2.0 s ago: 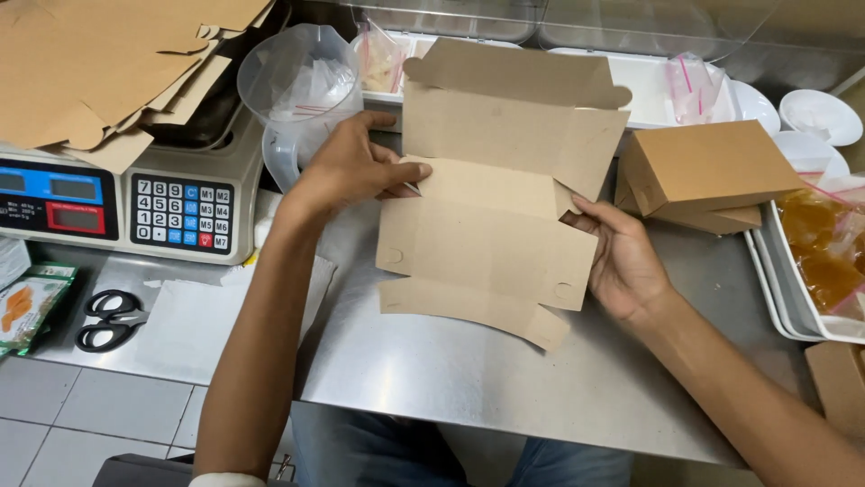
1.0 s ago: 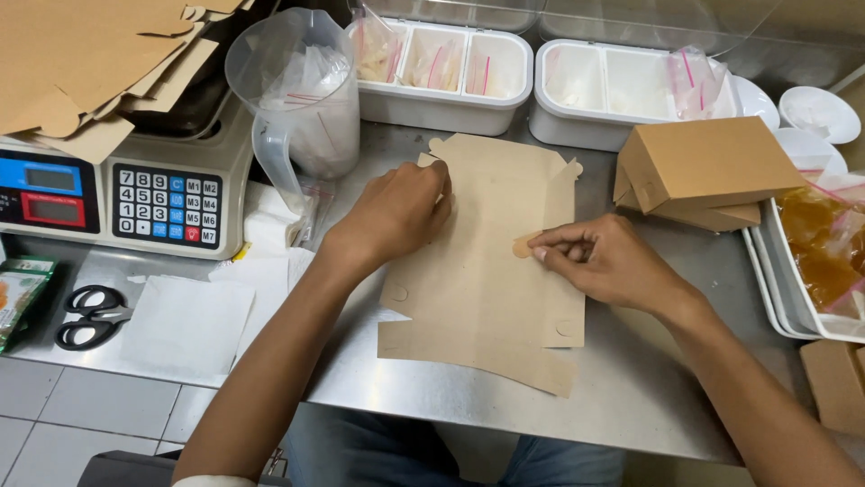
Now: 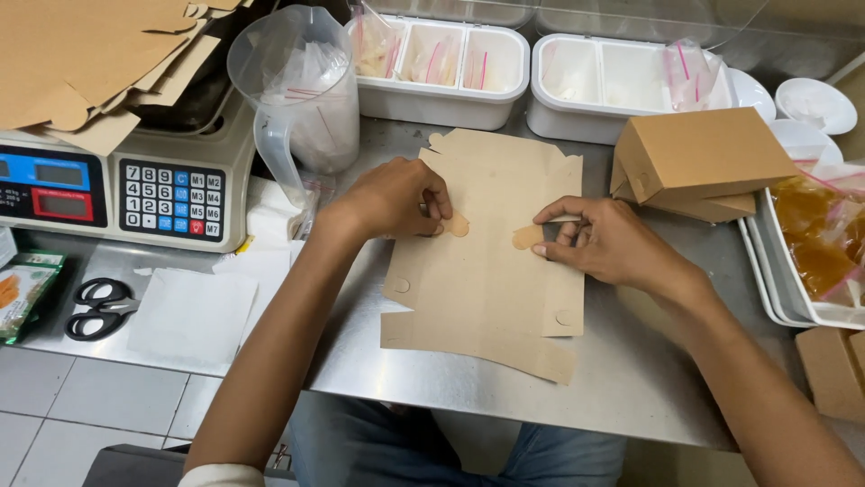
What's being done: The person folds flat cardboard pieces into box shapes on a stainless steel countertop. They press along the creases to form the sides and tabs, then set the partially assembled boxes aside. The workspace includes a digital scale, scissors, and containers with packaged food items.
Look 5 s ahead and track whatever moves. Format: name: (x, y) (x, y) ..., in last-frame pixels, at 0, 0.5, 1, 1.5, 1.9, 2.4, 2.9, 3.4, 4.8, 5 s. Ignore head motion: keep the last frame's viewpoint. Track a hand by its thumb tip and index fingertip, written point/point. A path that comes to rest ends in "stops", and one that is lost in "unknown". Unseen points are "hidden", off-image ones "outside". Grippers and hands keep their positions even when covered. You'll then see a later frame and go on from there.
flat die-cut brown cardboard box blank: (487, 248) (488, 246) (458, 283) (453, 283) (445, 289) stops
left hand: (429, 229)/(444, 220) (434, 225)/(442, 221) (474, 220)/(482, 194) (515, 222)/(515, 188) (514, 251)/(501, 181) (509, 254)/(501, 187) stops
right hand: (548, 252)/(539, 227) (555, 219)/(543, 204) (534, 269)/(520, 197) (513, 273)/(508, 202) (533, 228)/(521, 211) (527, 237)/(513, 195) (513, 272)/(514, 196) (521, 243)/(510, 202) (508, 284)/(507, 208) (508, 285)/(507, 208)

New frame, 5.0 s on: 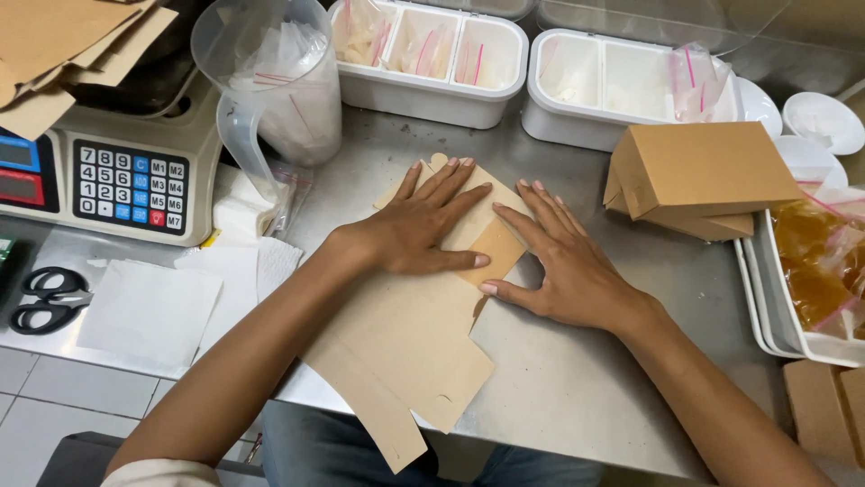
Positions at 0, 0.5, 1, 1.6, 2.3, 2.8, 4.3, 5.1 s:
flat die-cut brown cardboard box blank: (420, 295) (420, 296) (421, 296) (419, 296) (416, 296) (407, 291) (442, 263) (439, 262)
left hand: (492, 263)/(488, 190) (489, 262)/(487, 190) (490, 262)/(487, 191) (490, 263)/(488, 190) (447, 282)/(461, 189) (376, 241)/(386, 228) (477, 234)/(491, 237) (480, 237)/(491, 239)
right hand: (488, 294)/(493, 212) (487, 291)/(491, 212) (525, 243)/(494, 213) (497, 276)/(493, 216) (494, 280)/(494, 215) (502, 264)/(498, 222) (543, 241)/(540, 244) (543, 247)/(534, 246)

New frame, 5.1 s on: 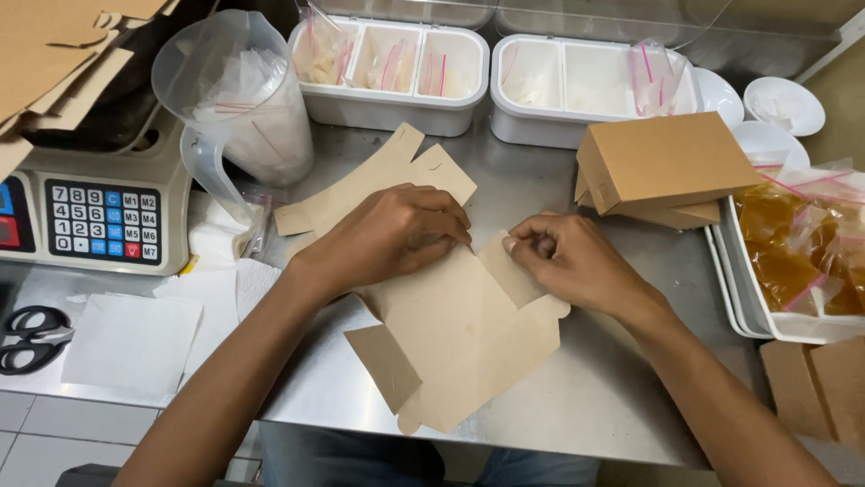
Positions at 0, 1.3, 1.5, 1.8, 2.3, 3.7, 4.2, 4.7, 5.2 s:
flat die-cut brown cardboard box blank: (416, 271) (400, 283) (400, 282) (400, 280) (398, 283) (398, 284) (400, 286) stops
left hand: (452, 244)/(464, 246) (451, 343)/(461, 206) (451, 323)/(461, 204) (450, 323)/(460, 206) unknown
right hand: (518, 249)/(511, 248) (476, 300)/(466, 290) (477, 289)/(469, 275) (475, 286)/(476, 269) (482, 316)/(480, 264) (483, 313)/(478, 264) (485, 331)/(477, 268) (477, 282)/(473, 245) (469, 310)/(465, 213)

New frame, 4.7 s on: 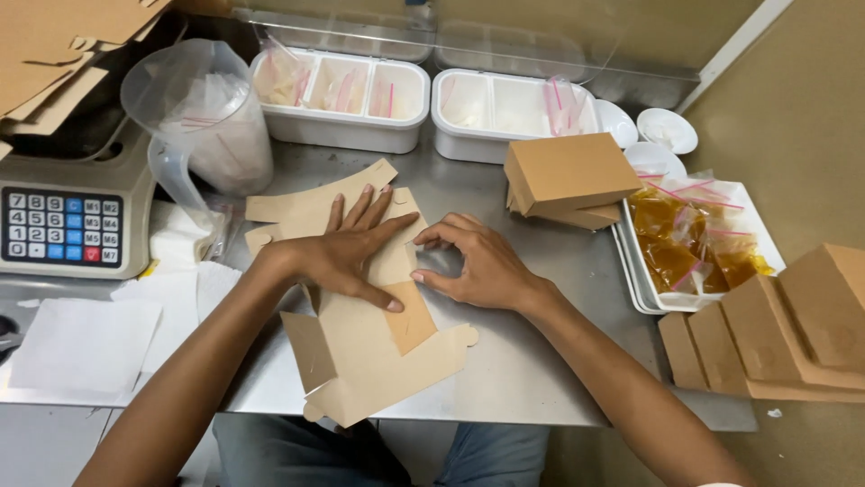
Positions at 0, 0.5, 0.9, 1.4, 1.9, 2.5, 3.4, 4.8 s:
right hand: (422, 277)/(417, 245) (416, 301)/(410, 217) (420, 333)/(410, 224) (412, 287)/(412, 217) (417, 322)/(412, 219) (410, 301)/(415, 218) (417, 336)/(412, 225) (413, 305)/(409, 233)

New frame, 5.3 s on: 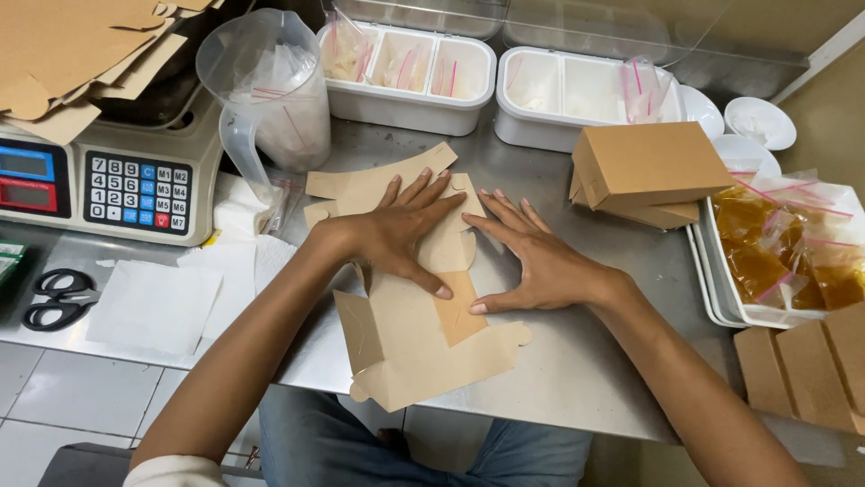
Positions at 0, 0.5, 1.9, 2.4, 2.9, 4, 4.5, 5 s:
flat die-cut brown cardboard box blank: (411, 272) (410, 268) (410, 267) (412, 273) (406, 266) (377, 301) (384, 353) (412, 332)
left hand: (454, 309)/(464, 198) (459, 306)/(467, 194) (459, 304)/(467, 195) (447, 267)/(460, 189) (317, 316)/(374, 298) (287, 334)/(276, 341) (226, 326)/(205, 323) (399, 280)/(377, 243)
right hand: (470, 320)/(464, 222) (474, 321)/(465, 217) (466, 289)/(461, 219) (479, 326)/(461, 217) (495, 274)/(438, 250) (489, 289)/(499, 286) (530, 275)/(508, 246) (469, 268)/(483, 263)

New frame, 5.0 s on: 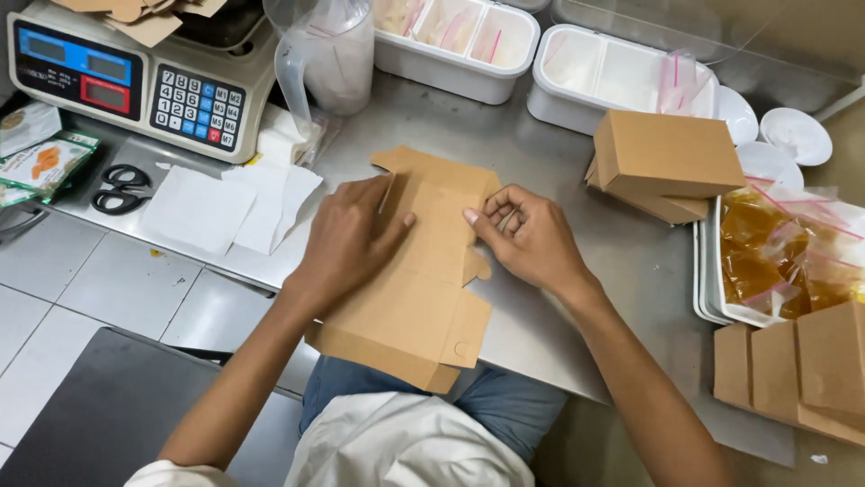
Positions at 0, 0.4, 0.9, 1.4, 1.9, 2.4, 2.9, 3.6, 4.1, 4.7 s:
flat die-cut brown cardboard box blank: (412, 268) (408, 265) (403, 261) (411, 256) (380, 215) (419, 207) (417, 214) (407, 201) stops
left hand: (408, 218)/(395, 184) (428, 227)/(406, 185) (414, 215)/(407, 180) (368, 169)/(385, 150) (380, 134)/(383, 118) (424, 298)/(435, 303) (465, 254)/(479, 221) (490, 218)/(504, 181) (480, 229)/(504, 197) (478, 216)/(500, 198)
right hand: (474, 220)/(487, 219) (460, 237)/(458, 225) (450, 230)/(470, 206) (487, 208)/(510, 180) (517, 186)/(523, 172) (503, 207)/(508, 185) (505, 243)/(510, 252) (492, 236)/(497, 226) (520, 215)/(523, 212) (518, 220)/(521, 219)

